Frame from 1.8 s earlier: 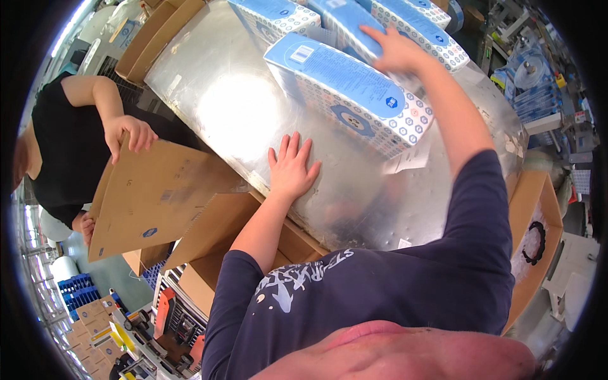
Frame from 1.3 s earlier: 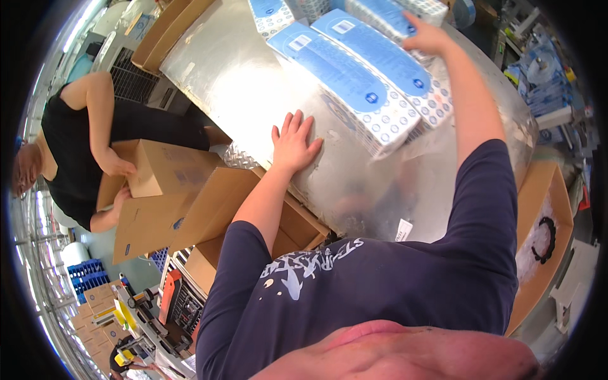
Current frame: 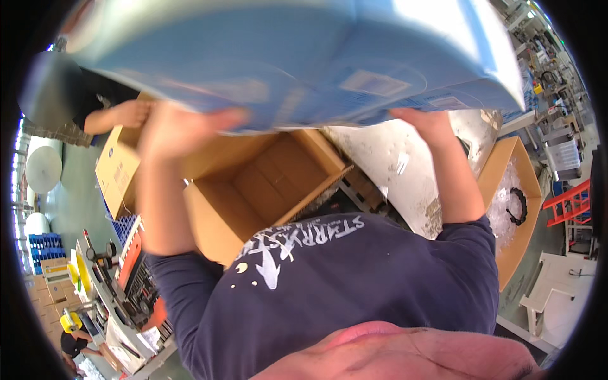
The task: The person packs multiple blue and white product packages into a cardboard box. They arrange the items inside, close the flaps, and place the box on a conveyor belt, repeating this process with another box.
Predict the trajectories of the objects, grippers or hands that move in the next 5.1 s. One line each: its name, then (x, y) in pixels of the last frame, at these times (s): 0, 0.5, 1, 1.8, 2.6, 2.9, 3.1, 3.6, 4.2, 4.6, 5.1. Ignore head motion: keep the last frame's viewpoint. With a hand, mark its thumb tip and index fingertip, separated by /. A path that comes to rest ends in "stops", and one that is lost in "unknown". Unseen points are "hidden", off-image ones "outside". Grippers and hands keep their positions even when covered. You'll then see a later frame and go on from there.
blue and white tissue pack: (199, 66) (277, 156) (269, 165) (277, 163) (274, 156) (273, 153) (273, 153) (273, 153) (273, 153) (273, 153) hidden
blue and white tissue pack: (351, 66) (287, 185) (293, 180) (290, 184) (285, 175) stops
blue and white tissue pack: (456, 66) (303, 204) (310, 197) (310, 197) (310, 197) (310, 197) (310, 197) (310, 197) (310, 197) (310, 197) hidden
blue and white tissue pack: hidden hidden hidden (398, 36) (398, 36) (398, 36) (398, 36) (398, 36) (398, 36) (384, 37) (423, 84)
blue and white tissue pack: hidden hidden hidden hidden hidden hidden hidden hidden (360, 1) (365, 6) (376, 36)
clear plastic adhesive hooks: hidden hidden hidden (501, 200) (315, 133) (319, 132) (329, 121) hidden hidden hidden hidden
left hand: (233, 116)/(227, 89) (272, 156)/(266, 152) (288, 209)/(274, 168) (281, 181)/(277, 169) (294, 139)/(298, 129) (291, 162)/(285, 121) (336, 126)/(336, 116) (277, 162)/(284, 142) (326, 32)/(329, 16) (330, 21)/outside (350, 51)/(340, 34)
right hand: (388, 113)/(388, 93) (452, 128)/(452, 124) (453, 215)/(455, 215) (501, 210)/(498, 222) (325, 138)/(318, 145) (325, 151)/(322, 157) (325, 137)/(326, 140) (497, 141)/(499, 143) (463, 77)/(463, 59) (405, 46)/(392, 22) (427, 80)/(420, 74)

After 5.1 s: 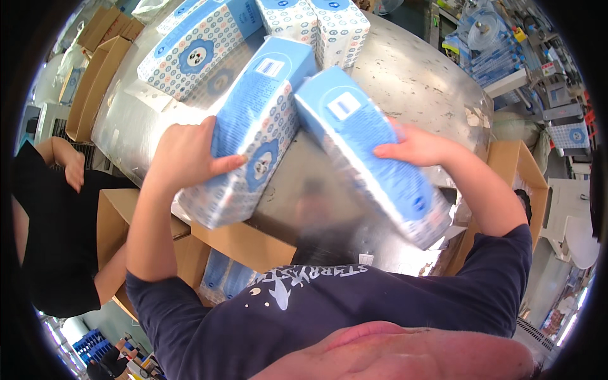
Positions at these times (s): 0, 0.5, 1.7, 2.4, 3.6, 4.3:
blue and white tissue pack: (371, 152) (367, 167) (215, 325) (246, 309) (215, 283) hidden
blue and white tissue pack: (252, 128) (284, 158) (143, 335) (213, 290) hidden hidden
blue and white tissue pack: (342, 28) (353, 29) (268, 352) (262, 337) hidden hidden
cardboard box: (228, 261) (228, 261) (228, 261) (228, 261) (225, 346) (190, 350)
left hand: (233, 159)/(211, 123) (292, 180)/(269, 149) (133, 353)/(119, 319) (245, 331)/(217, 315) (236, 307)/(199, 296) (169, 325)/(162, 319)
right hand: (376, 153)/(362, 125) (366, 35)/(373, 13) (351, 334)/(322, 331) (249, 263)/(249, 240) (201, 271)/(209, 256) (197, 303)/(189, 283)

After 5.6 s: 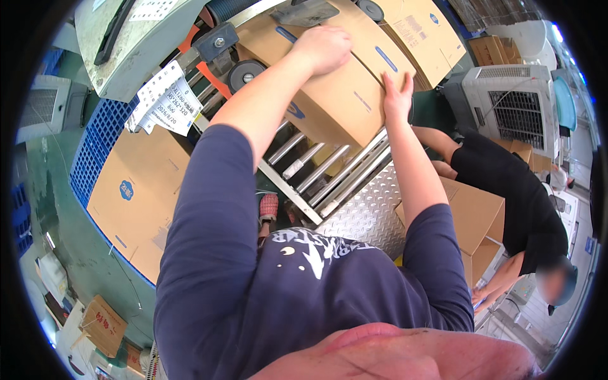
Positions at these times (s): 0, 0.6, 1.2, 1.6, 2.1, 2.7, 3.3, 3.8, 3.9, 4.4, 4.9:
cardboard box: (328, 71) (272, 66) (272, 66) hidden hidden hidden hidden hidden hidden hidden hidden
cardboard box: (138, 195) (154, 200) (136, 226) (206, 330) (402, 360) (419, 343) (415, 323) (401, 289) (395, 290) (407, 313) (378, 268)
left hand: (346, 55)/(340, 51) (239, 232)/(246, 207) (191, 250)/(191, 232) outside (404, 373)/(407, 377) (421, 314)/(411, 292) (389, 323)/(418, 295) (357, 264)/(348, 253) (339, 277)/(337, 263) (380, 320)/(388, 303) (357, 254)/(362, 227)
right hand: (384, 75)/(404, 74) (298, 212)/(297, 205) (343, 259)/(344, 249) (384, 317)/(394, 306) (431, 338)/(447, 343) (420, 359)/(421, 362) (466, 317)/(480, 309) (440, 303)/(447, 295) (439, 305)/(438, 292) (435, 319)/(452, 306) (404, 298)/(406, 292)

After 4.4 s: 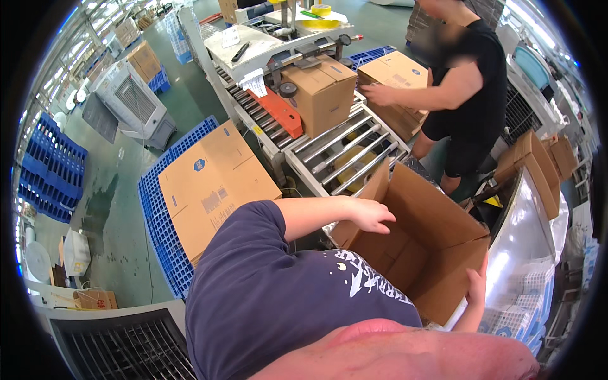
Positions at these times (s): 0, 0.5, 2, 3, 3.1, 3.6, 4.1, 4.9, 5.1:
cardboard box: (418, 242) (389, 236) (418, 238) stops
blue and white tissue pack: hidden hidden (493, 316) (499, 272) (498, 259) (427, 207) (414, 226) (399, 225) (405, 225)
blue and white tissue pack: hidden hidden (502, 340) (490, 320) (492, 310) (421, 242) (420, 261) (404, 255) (410, 257)
blue and white tissue pack: hidden hidden hidden (487, 359) (492, 351) hidden hidden (423, 254) (423, 254)
blue and white tissue pack: hidden hidden hidden (528, 338) (528, 338) (528, 338) (505, 334) (511, 309) (511, 309)
blue and white tissue pack: hidden hidden hidden (529, 336) (529, 336) (529, 336) (529, 336) (523, 318) (496, 349)
blue and white tissue pack: hidden hidden hidden hidden hidden hidden (536, 341) (536, 341) (523, 339)
left hand: (382, 239)/(391, 227) (363, 206)/(364, 183) (441, 251)/(441, 242) (481, 297)/(492, 295) (476, 292)/(490, 288) (447, 211)/(446, 205) (397, 254)/(424, 251) (384, 257)/(411, 246) (392, 258)/(411, 247)
right hand: (469, 271)/(484, 248) (432, 282)/(435, 279) (518, 337)/(524, 343) (467, 358)/(483, 353) (471, 350)/(487, 347) (462, 318)/(475, 303) (487, 363)/(509, 355) (503, 325)/(509, 321) (513, 331)/(519, 330)

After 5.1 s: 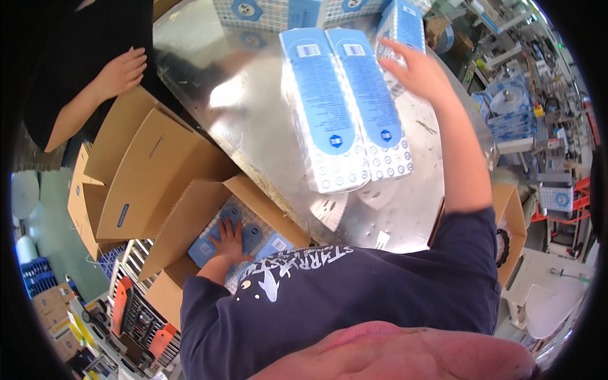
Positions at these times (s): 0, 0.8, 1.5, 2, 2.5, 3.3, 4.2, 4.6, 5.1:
blue and white tissue pack: (215, 233) (202, 219) (190, 206) (190, 206) (190, 206) (190, 206) hidden hidden hidden
blue and white tissue pack: (247, 237) (233, 233) (218, 228) (218, 228) (218, 228) (218, 228) (218, 228) (218, 228) hidden
blue and white tissue pack: (323, 109) (355, 116) (358, 110) (358, 110) (358, 110) (358, 110) (335, 103) (87, 132) (151, 221)
blue and white tissue pack: (371, 103) (371, 103) (371, 103) (371, 103) (371, 103) (371, 103) (384, 120) (219, 98) (180, 222)
blue and white tissue pack: (404, 36) (442, 194) (442, 194) (442, 194) (442, 194) (442, 194) (431, 167) (442, 183) (190, 287)
clear plastic adhesive hooks: hidden hidden (482, 244) (192, 240) hidden hidden hidden hidden hidden
left hand: (252, 256)/(237, 224) (320, 179)/(309, 137) (243, 204)/(246, 174) (162, 243)/(187, 210) (164, 258)/(159, 234) (242, 193)/(248, 158) (345, 125)/(335, 120) (86, 181)/(102, 113) (168, 269)/(150, 234)
right hand: (380, 69)/(381, 49) (494, 221)/(500, 218) (484, 238)/(482, 240) (206, 237)/(187, 236) (197, 222)/(192, 202) (474, 177)/(473, 175) (437, 146)/(414, 146) (393, 135)/(369, 93) (228, 195)/(223, 174)

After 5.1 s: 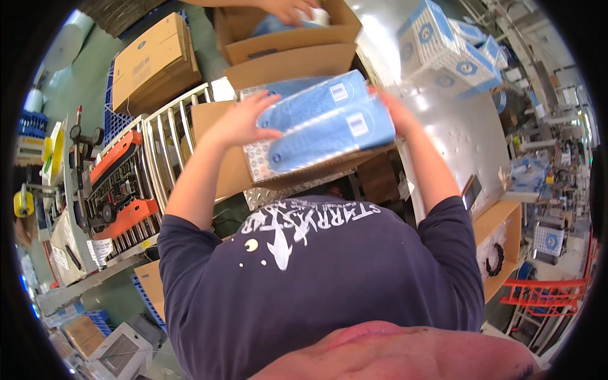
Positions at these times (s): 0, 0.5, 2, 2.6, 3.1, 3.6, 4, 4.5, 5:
cardboard box: (290, 133) (290, 133) (235, 148) (111, 165) (98, 184) (105, 220) (105, 220) (105, 220) hidden
cardboard box: (150, 285) (150, 285) (150, 285) (150, 285) (150, 285) (175, 296) (196, 307) (162, 321) (280, 170)
blue and white tissue pack: (285, 91) (253, 114) hidden hidden hidden hidden hidden hidden hidden
blue and white tissue pack: (309, 106) (253, 143) (241, 141) hidden hidden hidden hidden hidden hidden
blue and white tissue pack: (323, 142) (261, 178) hidden hidden hidden hidden hidden hidden hidden
left hand: (276, 136)/(275, 101) (184, 152)/(184, 144) (196, 141)/(192, 132) (123, 149)/(120, 144) (109, 156)/(111, 155) (222, 256)/(205, 244) (224, 272)/(214, 263) outside (182, 151)/(160, 140)
right hand: (383, 96)/(374, 88) (306, 153)/(306, 123) (279, 152)/(274, 121) (143, 136)/(136, 118) (129, 143)/(122, 127) (194, 184)/(189, 178) (304, 178)/(301, 172) (307, 185)/(289, 166) (339, 100)/(332, 78)

